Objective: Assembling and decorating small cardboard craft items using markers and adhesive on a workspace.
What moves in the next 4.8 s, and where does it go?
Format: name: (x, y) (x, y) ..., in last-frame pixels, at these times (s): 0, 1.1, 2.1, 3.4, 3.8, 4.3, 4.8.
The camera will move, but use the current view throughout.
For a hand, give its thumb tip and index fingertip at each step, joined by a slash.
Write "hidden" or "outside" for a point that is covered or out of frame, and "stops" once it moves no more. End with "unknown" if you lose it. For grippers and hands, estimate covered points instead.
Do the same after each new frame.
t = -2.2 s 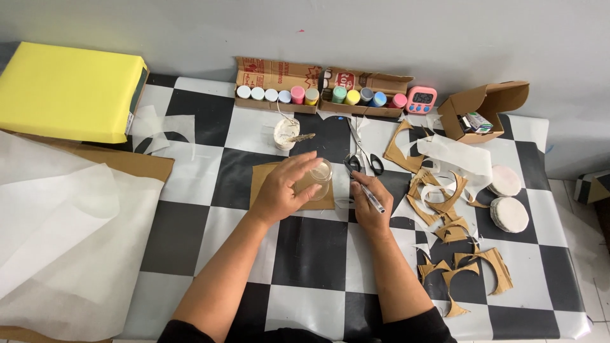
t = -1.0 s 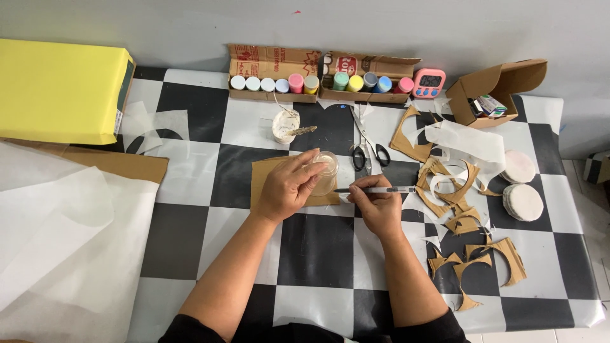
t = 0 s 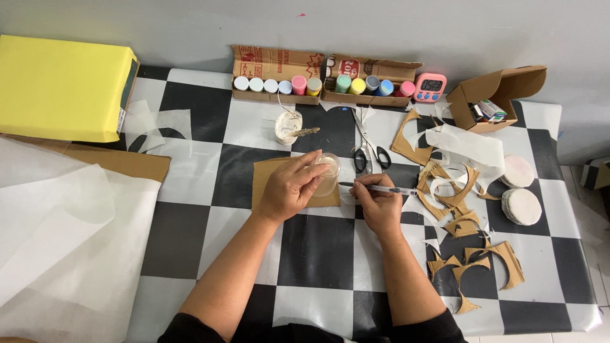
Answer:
clear pen with black tip: (378, 188) (371, 158) (371, 162) (354, 215) (350, 213) (356, 210) (373, 201)
right hand: (355, 183)/(360, 183) (350, 158)/(356, 152) (351, 163)/(355, 155) (326, 206)/(327, 206) (326, 204)/(327, 204) (333, 202)/(333, 202) (352, 194)/(351, 192)

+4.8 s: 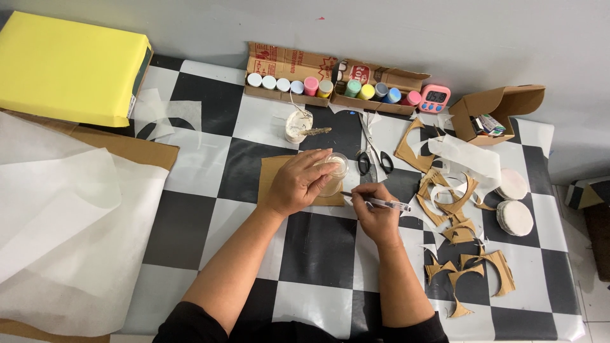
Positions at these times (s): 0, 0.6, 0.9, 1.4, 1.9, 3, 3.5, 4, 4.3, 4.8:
clear pen with black tip: (377, 201) (344, 213) (342, 214) (352, 214) (386, 151) (361, 133) (363, 135) (371, 140) (370, 142) (341, 122)
right hand: (358, 193)/(357, 191) (321, 202)/(325, 202) (319, 202)/(323, 202) (330, 205)/(331, 203) (370, 151)/(380, 138) (340, 146)/(348, 127) (342, 146)/(348, 127) (351, 150)/(354, 134) (356, 151)/(358, 135) (323, 140)/(326, 119)

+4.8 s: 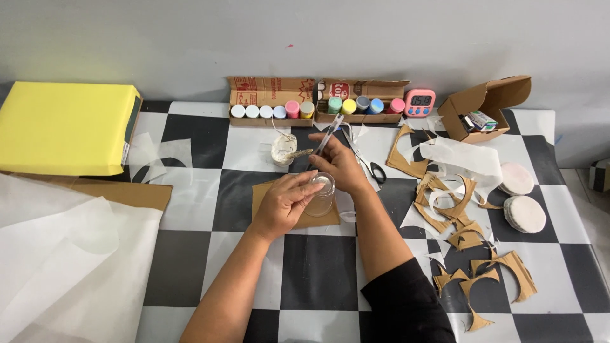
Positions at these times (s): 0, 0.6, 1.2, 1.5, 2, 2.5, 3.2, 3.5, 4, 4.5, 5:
clear pen with black tip: (326, 139) (326, 141) (327, 141) (340, 140) (388, 194) (330, 227) (324, 224) (334, 227) (364, 149) (322, 133) (319, 135)
left hand: (313, 193)/(325, 186) (313, 191)/(324, 185) (312, 191)/(324, 185) (312, 193)/(323, 186) (305, 195)/(321, 190) (300, 189)/(324, 188) stops
right hand: (311, 159)/(310, 138) (310, 162)/(309, 142) (312, 163)/(309, 143) (327, 162)/(324, 141) (361, 189)/(361, 191) (313, 221)/(315, 216) (305, 216)/(304, 212) (317, 224)/(315, 218) (341, 155)/(346, 144) (309, 156)/(307, 147) (306, 158)/(304, 149)

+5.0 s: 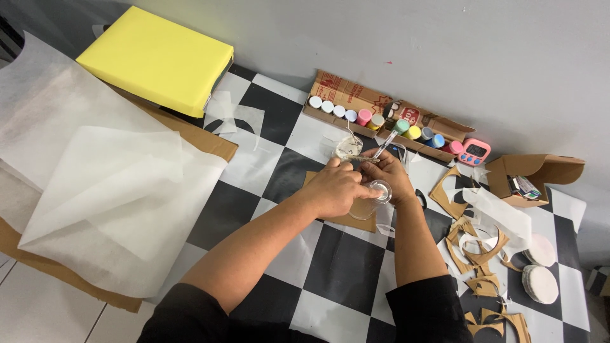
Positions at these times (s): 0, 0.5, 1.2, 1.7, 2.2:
clear pen with black tip: (382, 149) (395, 154) (388, 154) (370, 152) (368, 153)
right hand: (362, 164)/(362, 156) (378, 162)/(377, 155) (369, 165)/(368, 157) (354, 171)/(353, 165) (352, 173)/(351, 166)

